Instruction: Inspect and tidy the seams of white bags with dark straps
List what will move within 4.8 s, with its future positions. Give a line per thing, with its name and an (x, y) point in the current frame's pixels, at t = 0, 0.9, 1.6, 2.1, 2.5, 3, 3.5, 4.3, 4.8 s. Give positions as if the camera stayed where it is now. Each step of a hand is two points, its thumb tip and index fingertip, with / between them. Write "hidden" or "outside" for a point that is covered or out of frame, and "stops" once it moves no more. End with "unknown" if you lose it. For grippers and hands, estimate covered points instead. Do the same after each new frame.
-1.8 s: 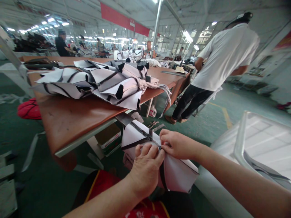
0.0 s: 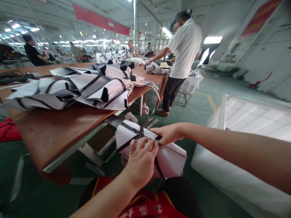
white bag with dark seam strips: (152, 150) (151, 152) (150, 151) (136, 144) (142, 146) (143, 146) (141, 146) (137, 144) (136, 143)
left hand: (153, 152)/(160, 144) (152, 147)/(157, 145) (147, 149)/(157, 143) (142, 146)/(154, 141) (150, 149)/(159, 142) (154, 150)/(160, 144) (165, 155)/(169, 148) (150, 155)/(161, 143) (155, 157)/(160, 144)
right hand: (161, 147)/(148, 139) (159, 141)/(160, 146) (168, 153)/(169, 153) (157, 146)/(155, 144) (157, 142)/(162, 144) (168, 145)/(164, 142) (173, 147)/(164, 142) (158, 141)/(161, 140) (163, 145)/(161, 140)

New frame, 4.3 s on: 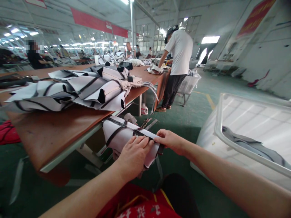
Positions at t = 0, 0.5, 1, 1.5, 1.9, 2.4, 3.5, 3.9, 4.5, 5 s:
left hand: (146, 154)/(156, 142) (151, 155)/(155, 143) (125, 145)/(133, 133) (126, 143)/(133, 131) (125, 142)/(132, 132) (125, 143)/(131, 132) (128, 142)/(133, 134) (128, 143)/(133, 134) (127, 143)/(135, 134) (127, 141)/(136, 135)
right hand: (154, 141)/(156, 140) (158, 144)/(156, 140) (149, 135)/(151, 134) (139, 133)/(139, 135) (136, 132)/(138, 135) (134, 131)/(133, 132) (136, 132)/(136, 134) (135, 132)/(136, 134) (136, 132)/(135, 133) (137, 132)/(136, 131)

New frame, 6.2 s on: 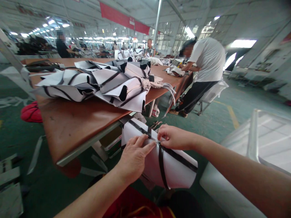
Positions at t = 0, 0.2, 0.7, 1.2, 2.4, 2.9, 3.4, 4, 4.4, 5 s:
left hand: (144, 151)/(156, 143) (150, 153)/(162, 145) (150, 160)/(163, 151) (149, 149)/(155, 144) (147, 147)/(158, 142) (147, 147)/(157, 146) (145, 149)/(156, 147) (144, 145)/(154, 144) (144, 145)/(152, 145) (142, 145)/(151, 145)
right hand: (163, 143)/(159, 143) (162, 144)/(159, 147) (159, 141)/(159, 141) (157, 140)/(154, 142) (156, 139)/(155, 139) (153, 137)/(156, 138) (154, 137)/(156, 138) (152, 138)/(156, 138) (155, 137)/(156, 137) (153, 138)/(157, 137)

